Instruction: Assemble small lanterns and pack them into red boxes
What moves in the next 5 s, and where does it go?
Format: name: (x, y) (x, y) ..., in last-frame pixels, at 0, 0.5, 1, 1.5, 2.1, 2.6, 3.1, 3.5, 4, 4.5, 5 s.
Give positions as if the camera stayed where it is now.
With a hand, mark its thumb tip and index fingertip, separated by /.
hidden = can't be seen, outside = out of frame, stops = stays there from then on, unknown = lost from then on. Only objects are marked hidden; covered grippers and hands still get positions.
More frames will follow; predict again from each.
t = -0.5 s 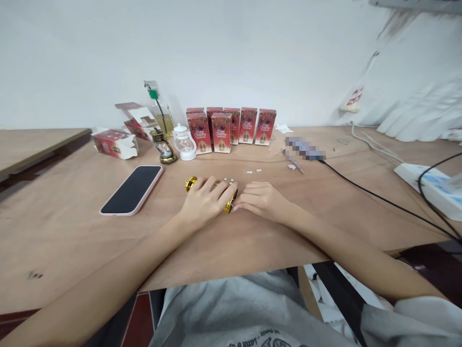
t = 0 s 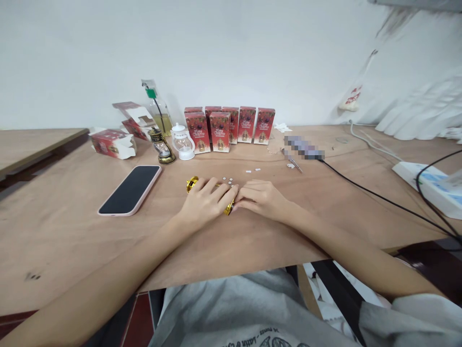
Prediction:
gold lantern: (212, 194) (218, 191) (203, 174) (204, 174) (199, 168) (203, 172) (203, 173) (200, 169) stops
left hand: (231, 194)/(234, 188) (224, 189)/(227, 179) (219, 176)/(203, 167) (214, 166)/(198, 161) (188, 161)/(195, 160) (191, 165)/(197, 163) (191, 166)/(198, 163) (188, 164)/(194, 161) (183, 165)/(191, 161) (184, 165)/(190, 163) (185, 163)/(191, 159)
right hand: (232, 206)/(238, 205) (243, 185)/(249, 184) (261, 169)/(271, 164) (246, 180)/(243, 169) (256, 169)/(253, 164) (262, 154)/(270, 144) (261, 144)/(267, 137) (257, 172)/(256, 162) (259, 175)/(269, 162) (247, 179)/(248, 166) (241, 199)/(252, 171)

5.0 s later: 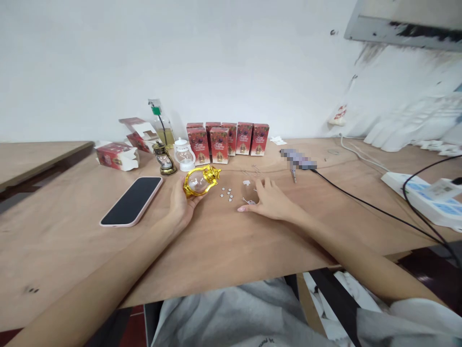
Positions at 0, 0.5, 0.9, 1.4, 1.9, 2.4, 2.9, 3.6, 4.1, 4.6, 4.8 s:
gold lantern: (201, 180) (211, 184) (219, 188) (218, 189) (222, 192) (221, 192) (222, 191) (233, 187) (247, 172) (228, 160) (228, 161)
left hand: (187, 175)/(192, 171) (203, 178)/(205, 176) (213, 180)/(213, 181) (213, 179)/(214, 180) (216, 182)/(218, 183) (217, 181)/(213, 184) (219, 183)/(209, 184) (232, 201)/(217, 188) (167, 169)/(166, 163) (122, 169)/(129, 159) (128, 168)/(133, 163)
right hand: (240, 209)/(250, 182) (240, 196)/(243, 180) (237, 198)/(242, 173) (238, 202)/(239, 174) (238, 204)/(245, 167) (239, 204)/(237, 178) (240, 204)/(238, 181) (279, 160)/(260, 156) (252, 140)/(253, 136) (231, 140)/(222, 136) (228, 150)/(221, 148)

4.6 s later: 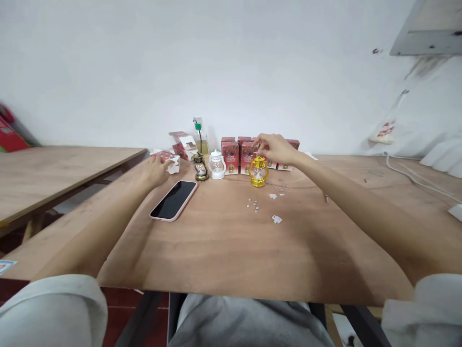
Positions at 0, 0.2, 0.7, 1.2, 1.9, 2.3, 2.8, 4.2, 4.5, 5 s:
red cardboard lantern box: (165, 161) (166, 161) (161, 158) (237, 201) (229, 202) (240, 197) (237, 209) (224, 209) stops
left hand: (169, 172)/(174, 164) (172, 171)/(176, 167) (180, 158)/(173, 162) (248, 220)/(253, 226) (250, 225)/(260, 229) (245, 216)/(251, 212) (251, 233)/(251, 205) (246, 224)/(248, 216) (251, 243)/(253, 211) (251, 242)/(254, 211)
right hand: (262, 153)/(254, 149) (259, 162)/(253, 160) (248, 199)/(245, 187) (249, 217)/(246, 204) (257, 205)/(255, 219) (262, 203)/(251, 205) (265, 204)/(252, 206) (253, 221)/(255, 216) stops

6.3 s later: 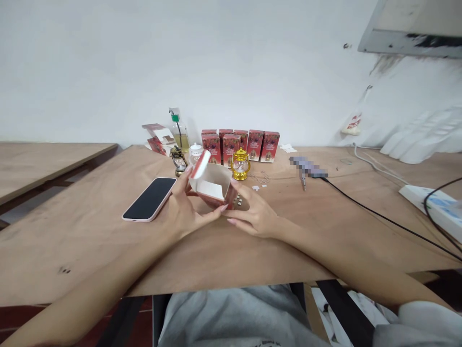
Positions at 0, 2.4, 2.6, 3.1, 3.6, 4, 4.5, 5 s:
gold lantern: (240, 165) (225, 153) (222, 156) hidden hidden hidden hidden hidden
red cardboard lantern box: (212, 187) (215, 192) (217, 193) (220, 190) (223, 197) stops
left hand: (223, 207)/(190, 169) (219, 197)/(201, 170) (221, 197)/(201, 172) (226, 205)/(208, 164) (223, 207)/(224, 177) stops
right hand: (232, 221)/(220, 217) (222, 143)/(232, 135) (212, 164)/(225, 138) (223, 175)/(223, 178) (223, 170)/(219, 140) (221, 163)/(214, 157) (230, 165)/(223, 143) (217, 177)/(204, 170)

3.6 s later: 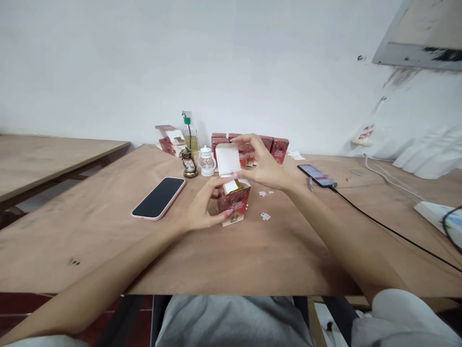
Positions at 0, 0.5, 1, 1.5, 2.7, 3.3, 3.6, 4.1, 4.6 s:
red cardboard lantern box: (233, 200) (233, 201) (234, 201) (232, 200) (253, 159) (258, 157) stops
white lantern: (206, 162) (206, 162) (206, 162) (206, 162) (206, 162) (204, 163) (203, 165) (233, 170) (274, 177)
right hand: (233, 173)/(231, 144) (231, 167)/(225, 161) (240, 169)/(234, 148) (228, 181)/(214, 172) (254, 160)/(256, 140) (196, 158)/(198, 145) (201, 168)/(204, 153) (233, 184)/(236, 174) (255, 192)/(260, 178)

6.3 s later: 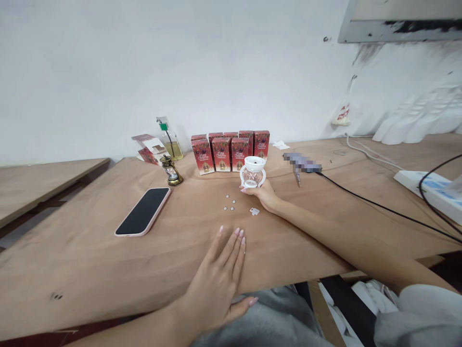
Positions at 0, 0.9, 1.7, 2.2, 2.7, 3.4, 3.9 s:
left hand: (256, 297)/(249, 245) (238, 318)/(248, 286) (237, 253)/(229, 255) (235, 227)/(227, 228) (227, 212)/(218, 217) (234, 208)/(227, 203) (218, 214)/(233, 207)

